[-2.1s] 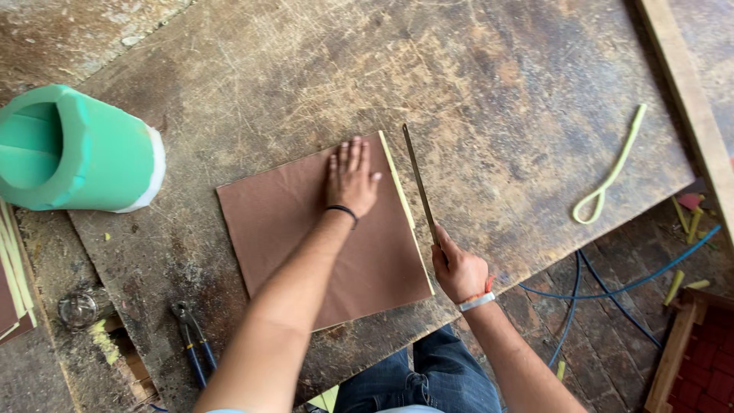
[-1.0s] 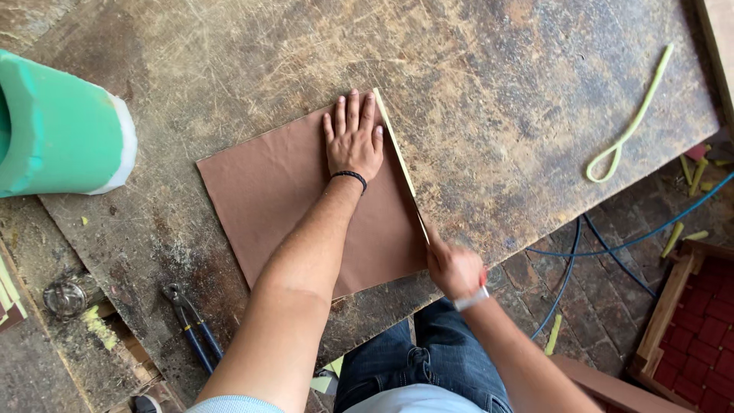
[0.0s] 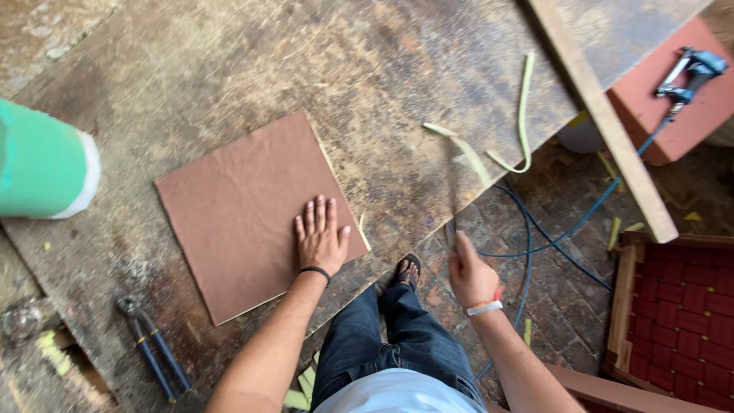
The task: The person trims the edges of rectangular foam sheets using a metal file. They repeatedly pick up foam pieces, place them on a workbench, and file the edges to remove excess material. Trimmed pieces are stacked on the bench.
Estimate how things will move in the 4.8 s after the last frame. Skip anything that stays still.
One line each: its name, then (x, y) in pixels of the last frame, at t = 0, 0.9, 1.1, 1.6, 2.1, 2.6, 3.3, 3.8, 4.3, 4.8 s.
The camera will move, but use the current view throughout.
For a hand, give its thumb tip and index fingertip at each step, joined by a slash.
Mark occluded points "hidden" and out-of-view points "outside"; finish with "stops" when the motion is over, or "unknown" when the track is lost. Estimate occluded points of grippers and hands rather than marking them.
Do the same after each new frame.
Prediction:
flat metal file blade: (452, 189) (394, 182) (355, 174) (261, 183) (221, 205) (248, 206) (302, 178) (399, 156) (327, 142) (295, 126)
brown-faced foam sheet: (259, 218) (275, 192) (287, 183) outside outside stops
brown-faced foam sheet: hidden outside outside outside outside outside outside (236, 202) (265, 218) (269, 226)
yellow foam strip: (461, 147) (554, 221) (554, 221) hidden hidden hidden hidden hidden hidden hidden
left hand: (347, 228)/(330, 198) (223, 248)/(198, 256) (222, 243)/(225, 245) outside outside outside outside (315, 227)/(330, 234) (315, 163)/(293, 140) (305, 146)/(287, 123)
right hand: (458, 255)/(467, 235) (424, 238)/(424, 227) (399, 221)/(400, 212) (294, 222)/(296, 211) (248, 249)/(252, 238) (271, 253)/(278, 240) (312, 237)/(320, 226) (412, 224)/(417, 214) (360, 189)/(359, 175) (334, 173)/(330, 161)

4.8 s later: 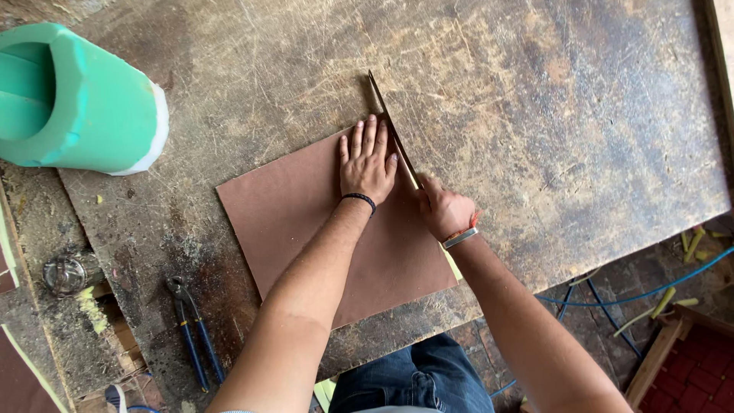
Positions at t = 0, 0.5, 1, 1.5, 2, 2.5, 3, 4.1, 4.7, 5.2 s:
flat metal file blade: (393, 132) (417, 197) (428, 229) (511, 241) (639, 266) (541, 199) (492, 212) (398, 216) (528, 256) (561, 222)
brown-faced foam sheet: (333, 229) (331, 223) (337, 224) (331, 217) (337, 201) (244, 223) (300, 267) (303, 269) (307, 267) (297, 267)
yellow foam strip: hidden hidden hidden (483, 200) (591, 172) (591, 172) (591, 172) (591, 172) (591, 172) (639, 187)
left hand: (394, 154)/(381, 122) (393, 154)/(381, 122) (423, 276)/(413, 238) (375, 259)/(361, 228) (286, 245)/(242, 241) (223, 288)/(229, 267) (461, 273)/(468, 266) (391, 215)/(390, 185) (388, 221)/(388, 185) (367, 270)/(370, 235)
right hand: (423, 196)/(422, 180) (446, 261)/(446, 242) (458, 309)/(460, 290) (504, 315)/(512, 300) (561, 284)/(570, 283) (529, 236)/(525, 236) (484, 278)/(486, 265) (401, 287)/(406, 266) (469, 301)/(489, 288) (539, 266)/(541, 258)

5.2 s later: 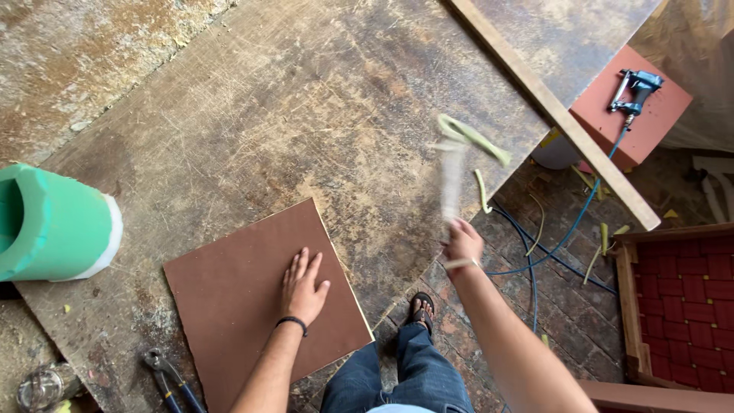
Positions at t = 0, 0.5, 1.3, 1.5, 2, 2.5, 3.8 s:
flat metal file blade: (452, 186) (512, 224) (334, 201) (270, 218) (180, 274) (232, 251) (444, 229)
brown-faced foam sheet: (264, 304) (258, 294) (143, 306) outside outside stops
brown-faced foam sheet: outside outside outside outside outside outside (296, 243)
yellow foam strip: (473, 137) (568, 258) hidden hidden hidden hidden hidden
left hand: (325, 283)/(317, 253) (287, 322)/(251, 314) outside/(97, 410) outside outside outside (254, 323)/(251, 322)
right hand: (454, 225)/(454, 219) (479, 255)/(482, 253) (356, 243)/(358, 238) (304, 255)/(304, 248) (218, 310)/(220, 301) (259, 291)/(263, 283) (441, 283)/(446, 273)

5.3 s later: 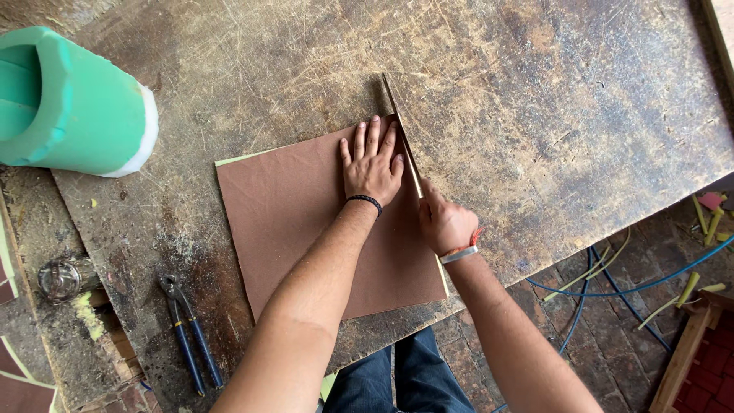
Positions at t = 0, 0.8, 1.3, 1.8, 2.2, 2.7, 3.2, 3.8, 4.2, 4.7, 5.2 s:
flat metal file blade: (403, 135) (403, 127) (422, 202) (443, 302) (556, 265) (478, 227) (442, 204) (419, 187) (427, 188) (408, 193) (363, 144)
brown-faced foam sheet: (323, 224) (326, 222) (324, 216) (331, 218) (327, 218) (332, 202) (356, 172) (361, 156) (359, 158) (309, 233) (305, 236)
left hand: (398, 157)/(391, 124) (400, 151)/(393, 120) (413, 192)/(401, 156) (429, 260)/(422, 222) (447, 266)/(418, 220) (294, 320)/(310, 305) (322, 241)/(297, 243) (326, 216)/(308, 224) (296, 227)/(284, 217) (289, 206)/(275, 182) (360, 159)/(346, 128)
right hand: (423, 200)/(423, 179) (422, 191)/(422, 174) (440, 267)/(440, 245) (462, 373)/(464, 349) (528, 335)/(543, 318) (479, 301)/(488, 281) (451, 281)/(459, 260) (434, 263)/(440, 241) (441, 262)/(447, 241) (425, 258)/(427, 237) (390, 197)/(387, 182)

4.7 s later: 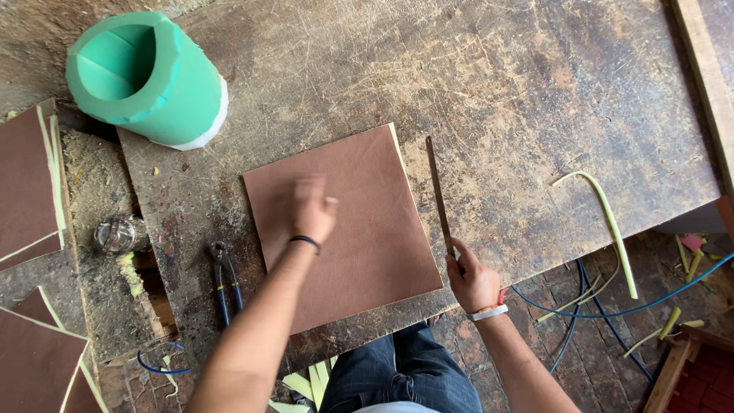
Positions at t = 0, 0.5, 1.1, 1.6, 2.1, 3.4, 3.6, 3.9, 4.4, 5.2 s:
flat metal file blade: (439, 197) (400, 153) (391, 134) (460, 251) (594, 270) (300, 174) (269, 180) (282, 180) (322, 192) (458, 201)
brown-faced foam sheet: (342, 226) (338, 229) (338, 231) (338, 231) (330, 235) outside outside stops
brown-faced foam sheet: (25, 181) (25, 181) (25, 181) (25, 181) (25, 181) (25, 181) (25, 181) (25, 181) outside (236, 173)
yellow foam strip: (609, 216) (609, 216) (609, 216) (609, 216) (646, 271) hidden hidden hidden hidden hidden
short yellow foam strip: hidden hidden hidden (421, 183) (632, 232) hidden hidden hidden hidden hidden
left hand: (328, 199)/(319, 177) (394, 166)/(386, 138) (394, 168)/(386, 140) (395, 168)/(385, 139) (386, 265)/(376, 231) (4, 404)/(24, 387) (57, 333)/(82, 323) (32, 228)/(46, 225) outside (283, 245)/(274, 235)
right hand: (449, 256)/(452, 238) (419, 202)/(417, 188) (410, 188)/(409, 173) (483, 314)/(493, 296) (560, 300)/(561, 297) (318, 222)/(322, 217) (288, 228)/(292, 223) (299, 238)/(302, 231) (327, 242)/(334, 237) (432, 254)/(436, 250)

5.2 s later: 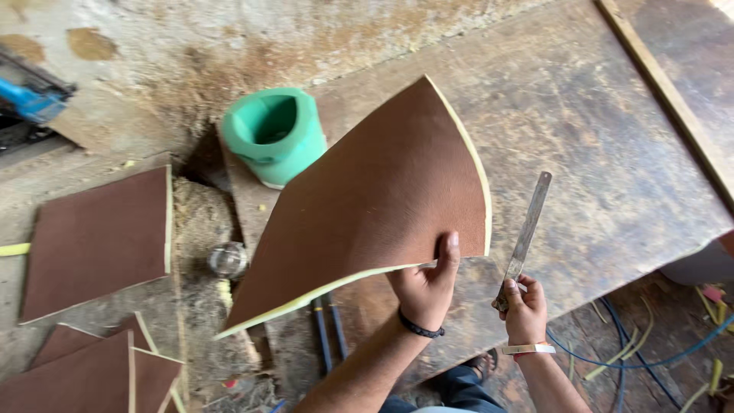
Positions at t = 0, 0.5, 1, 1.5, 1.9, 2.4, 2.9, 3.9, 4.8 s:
flat metal file blade: (526, 233) (555, 232) (505, 203) (498, 206) (500, 233) (504, 267) (580, 317) (553, 238) (471, 215)
brown-faced foam sheet: (367, 201) (430, 227) (429, 237) (428, 238) (433, 231) (436, 231) (435, 231) (423, 213) (416, 243)
yellow foam strip: hidden hidden hidden hidden hidden (503, 241) (560, 252) (634, 257) (634, 257)
left hand: (447, 235)/(433, 231) (521, 297)/(519, 298) (487, 212)/(484, 190) (489, 208)/(489, 188) (499, 259)/(496, 231) (498, 282)/(496, 254) (492, 287)/(489, 256) (391, 232)/(386, 232) (503, 255)/(462, 214)
right hand: (508, 280)/(510, 278) (557, 289)/(563, 282) (512, 251)/(515, 238) (505, 260)/(507, 245) (507, 288)/(511, 270) (513, 334)/(517, 315) (566, 382)/(578, 363) (552, 299)/(558, 282) (512, 246)/(500, 234)

